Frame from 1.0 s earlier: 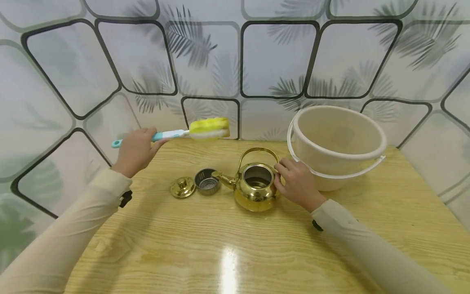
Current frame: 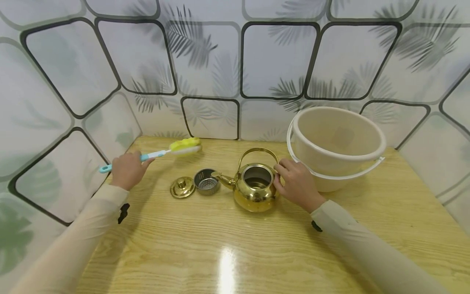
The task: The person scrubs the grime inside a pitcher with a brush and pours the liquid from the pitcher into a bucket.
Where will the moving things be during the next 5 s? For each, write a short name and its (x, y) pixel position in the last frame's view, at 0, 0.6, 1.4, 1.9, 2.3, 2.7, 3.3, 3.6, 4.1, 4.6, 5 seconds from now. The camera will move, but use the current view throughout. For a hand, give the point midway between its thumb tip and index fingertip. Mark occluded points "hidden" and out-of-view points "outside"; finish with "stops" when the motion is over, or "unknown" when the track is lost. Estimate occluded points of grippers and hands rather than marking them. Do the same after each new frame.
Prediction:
yellow sponge brush with blue handle: (154, 154) (156, 159) (156, 163) (157, 166) stops
left hand: (146, 163) (148, 167) (146, 169) (146, 172) (147, 176) (148, 176) (150, 168) (154, 164) (179, 159) (217, 172) (235, 180)

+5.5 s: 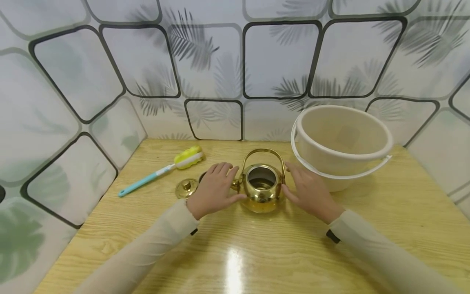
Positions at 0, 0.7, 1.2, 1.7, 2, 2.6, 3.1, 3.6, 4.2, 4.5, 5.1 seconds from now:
golden metal teapot: (261, 189) (261, 189) (263, 189) (261, 184) (258, 173) (259, 153) (280, 131) (315, 99) (351, 89) (354, 97) (357, 102)
left hand: (242, 182) (245, 187) (246, 187) (246, 183) (242, 173) (240, 153) (257, 133) (289, 103) (324, 93) (327, 104) (330, 107)
right hand: (283, 174) (276, 185) (274, 187) (271, 183) (267, 173) (271, 151) (293, 131) (333, 101) (367, 91) (369, 102) (370, 108)

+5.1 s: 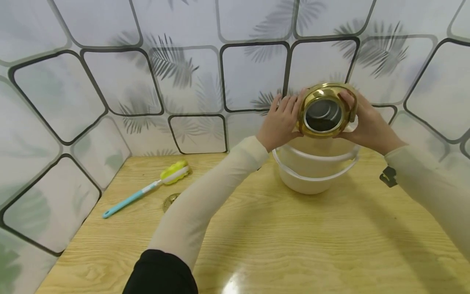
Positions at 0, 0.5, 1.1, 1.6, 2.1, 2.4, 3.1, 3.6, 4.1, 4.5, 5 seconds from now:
golden metal teapot: (325, 110) (327, 106) (327, 101) (327, 103) (329, 102) (330, 100) (331, 99) (332, 99) (329, 101) (330, 102) (331, 105)
left hand: (303, 116) (308, 111) (309, 101) (306, 99) (308, 99) (308, 98) (307, 97) (308, 96) (308, 95) (306, 99) (306, 101)
right hand: (336, 115) (342, 112) (336, 104) (341, 109) (342, 110) (343, 110) (344, 109) (344, 108) (339, 113) (341, 118) (341, 121)

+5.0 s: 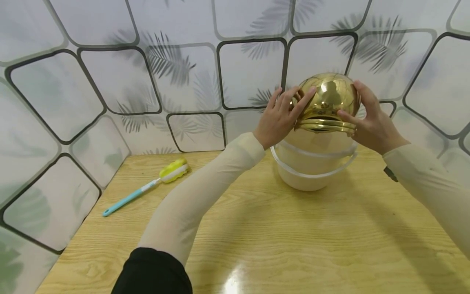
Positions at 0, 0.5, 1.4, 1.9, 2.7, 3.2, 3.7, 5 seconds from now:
golden metal teapot: (328, 101) (327, 104) (328, 102) (331, 95) (333, 85) stops
left hand: (303, 98) (302, 103) (302, 102) (304, 96) (306, 86) (302, 88) (302, 90) (303, 93)
right hand: (338, 118) (340, 116) (341, 116) (349, 105) (353, 93) (352, 96) stops

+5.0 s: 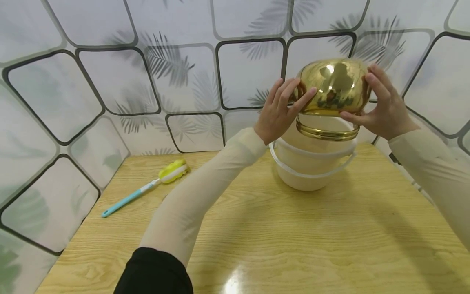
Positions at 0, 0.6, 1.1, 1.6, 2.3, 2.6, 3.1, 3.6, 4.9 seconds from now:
golden metal teapot: (334, 87) (332, 89) (333, 91) (334, 91) (326, 91) (319, 98) (312, 110) (306, 104) (240, 159)
left hand: (302, 93) (301, 95) (299, 96) (298, 94) (301, 93) (297, 102) (291, 113) (286, 102) (227, 155)

